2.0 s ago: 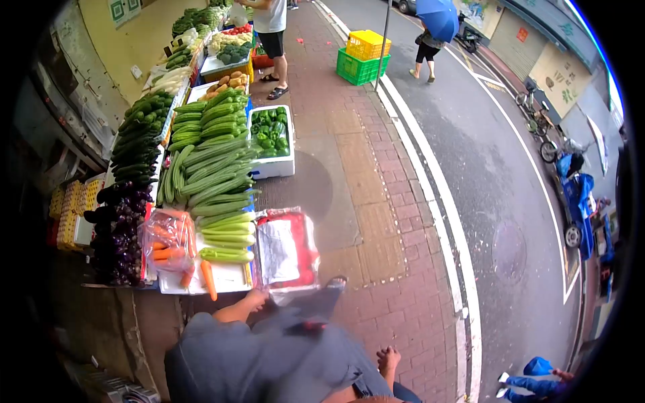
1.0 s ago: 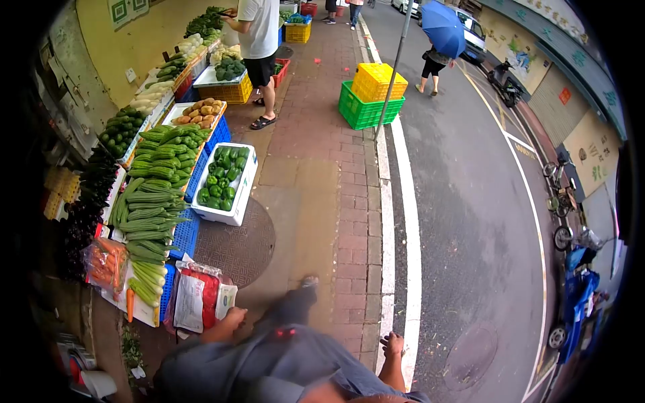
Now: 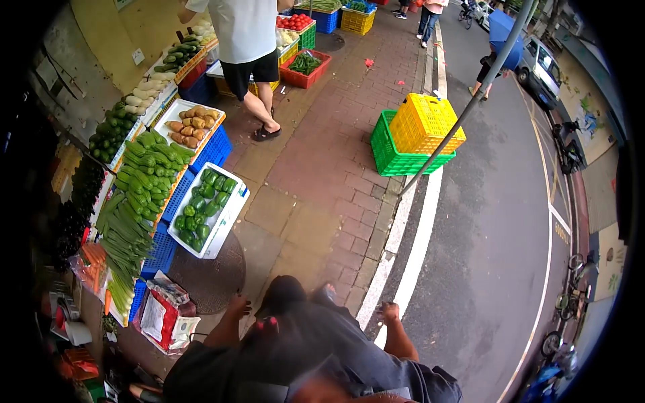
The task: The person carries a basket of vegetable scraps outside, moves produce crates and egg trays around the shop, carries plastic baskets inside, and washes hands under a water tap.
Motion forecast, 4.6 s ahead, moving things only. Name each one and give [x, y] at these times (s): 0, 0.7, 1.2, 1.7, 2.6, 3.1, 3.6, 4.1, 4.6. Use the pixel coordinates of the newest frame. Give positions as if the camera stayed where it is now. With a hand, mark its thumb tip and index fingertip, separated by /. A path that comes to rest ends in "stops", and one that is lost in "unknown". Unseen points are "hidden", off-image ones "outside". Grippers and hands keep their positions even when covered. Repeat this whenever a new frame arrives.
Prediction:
nested green and yellow plastic crates: [415, 136] [415, 136] [416, 142] [416, 147] [351, 151] [287, 223] [272, 325] [199, 382] [142, 397]
left hand: [247, 294]/[244, 295] [281, 187]/[280, 193] [329, 195]/[326, 207] [342, 185]/[343, 193] [318, 254]/[321, 256] [316, 307]/[316, 310] [329, 375]/[330, 366] outside outside/[184, 400]
right hand: [382, 301]/[381, 302] [391, 191]/[392, 193] [390, 135]/[393, 138] [385, 134]/[388, 137] [355, 130]/[358, 131] [296, 199]/[295, 198] [253, 348]/[251, 343] [168, 402]/[168, 398] outside

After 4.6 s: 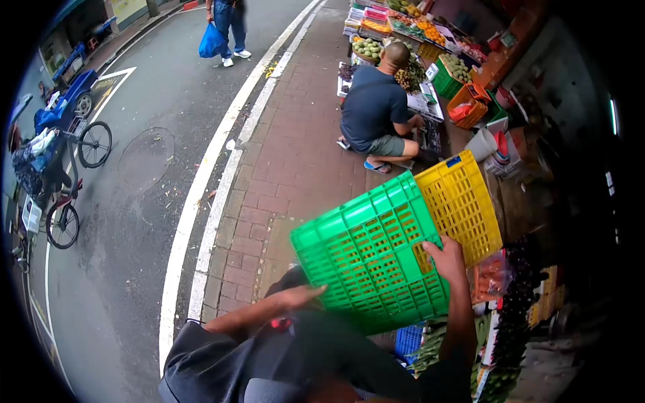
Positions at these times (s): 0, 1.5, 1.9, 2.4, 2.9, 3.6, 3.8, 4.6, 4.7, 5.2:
nested green and yellow plastic crates: [395, 242] [489, 134] [507, 144] [531, 142] [556, 154] [567, 165] [572, 168] [575, 193] [576, 196] [581, 213]
left hand: [326, 285]/[328, 290] [459, 141]/[454, 150] [482, 149]/[480, 154] [511, 143]/[510, 147] [524, 157]/[523, 160] [544, 165]/[543, 168] [552, 167]/[551, 169] [558, 193]/[557, 195] [560, 195]/[559, 197] [570, 209]/[568, 211]
right hand: [431, 242]/[433, 245] [504, 141]/[505, 145] [519, 150]/[519, 154] [538, 146]/[539, 149] [554, 161]/[555, 165] [566, 172]/[567, 176] [571, 173]/[571, 177] [576, 197]/[576, 200] [577, 199]/[577, 203] [581, 216]/[581, 220]

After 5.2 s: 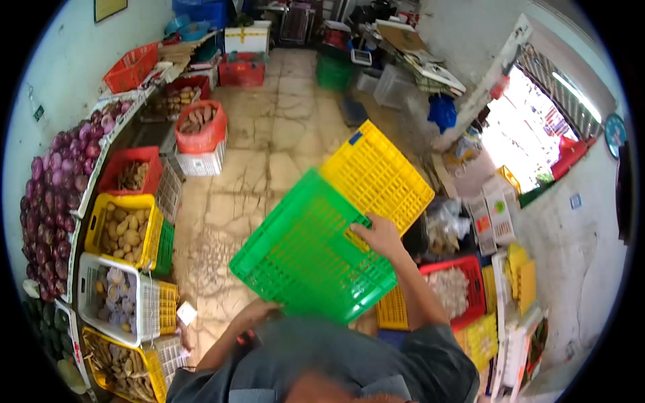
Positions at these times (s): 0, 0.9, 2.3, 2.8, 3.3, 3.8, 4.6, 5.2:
nested green and yellow plastic crates: [331, 227] [373, 119] [405, 123] stops
left hand: [283, 304]/[285, 296] [351, 149]/[348, 156] [353, 117]/[351, 121] [344, 122]/[342, 125] [362, 106]/[360, 110] [363, 116]/[362, 121] [350, 129]/[348, 135] [376, 121]/[374, 125]
right hand: [355, 229]/[364, 222] [380, 109]/[382, 113] [422, 148]/[421, 152] [421, 147]/[420, 149] [425, 152]/[422, 155] [424, 142]/[423, 145] [408, 142]/[408, 144] [435, 144]/[434, 148]

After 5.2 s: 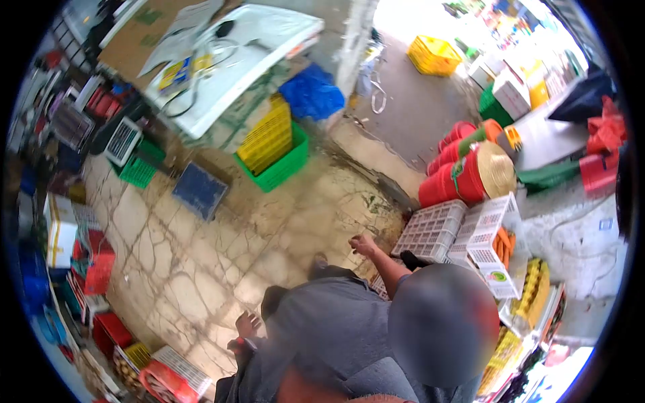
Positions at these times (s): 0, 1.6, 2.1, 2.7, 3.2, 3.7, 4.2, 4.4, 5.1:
yellow basket of vegetable scraps: [434, 56] [434, 56] [434, 56] [434, 56] [434, 56] [454, 51] [453, 54] [455, 58] [459, 56]
left hand: [246, 312]/[248, 312] [370, 99]/[368, 102] [399, 75]/[399, 78] [415, 36]/[413, 38] [419, 34]/[417, 36] [411, 45]/[412, 47] [413, 15]/[412, 16] [421, 8]/[420, 10] [424, 7]/[422, 9]
right hand: [349, 241]/[350, 242] [455, 113]/[452, 116] [460, 94]/[458, 96] [459, 70]/[458, 73] [466, 57]/[465, 60] [451, 30]/[450, 32] [450, 33]/[450, 35] [450, 35]/[450, 36] [455, 22]/[454, 24]

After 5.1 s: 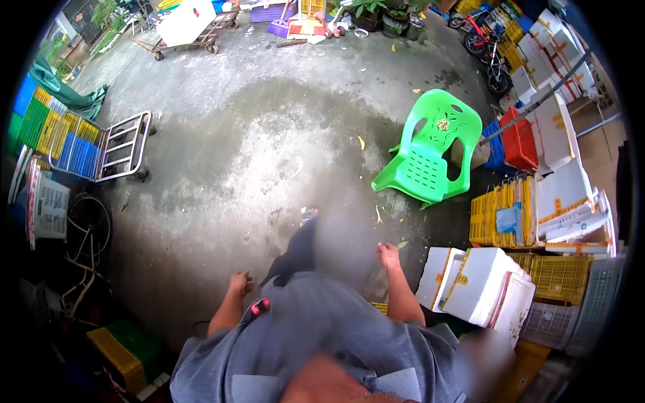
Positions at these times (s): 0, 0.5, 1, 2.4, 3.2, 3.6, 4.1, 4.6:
left hand: [247, 271]/[246, 272] [322, 89]/[319, 93] [343, 57]/[340, 63] [482, 39]/[480, 40] [536, 81]/[535, 82] [555, 102]/[554, 103] [576, 122]/[578, 124] [577, 130]/[579, 133]
right hand: [381, 245]/[380, 244] [411, 166]/[408, 172] [441, 68]/[439, 71] [513, 78]/[511, 80] [547, 91]/[545, 92] [560, 106]/[559, 107] [561, 116]/[559, 116] [563, 129]/[562, 128]

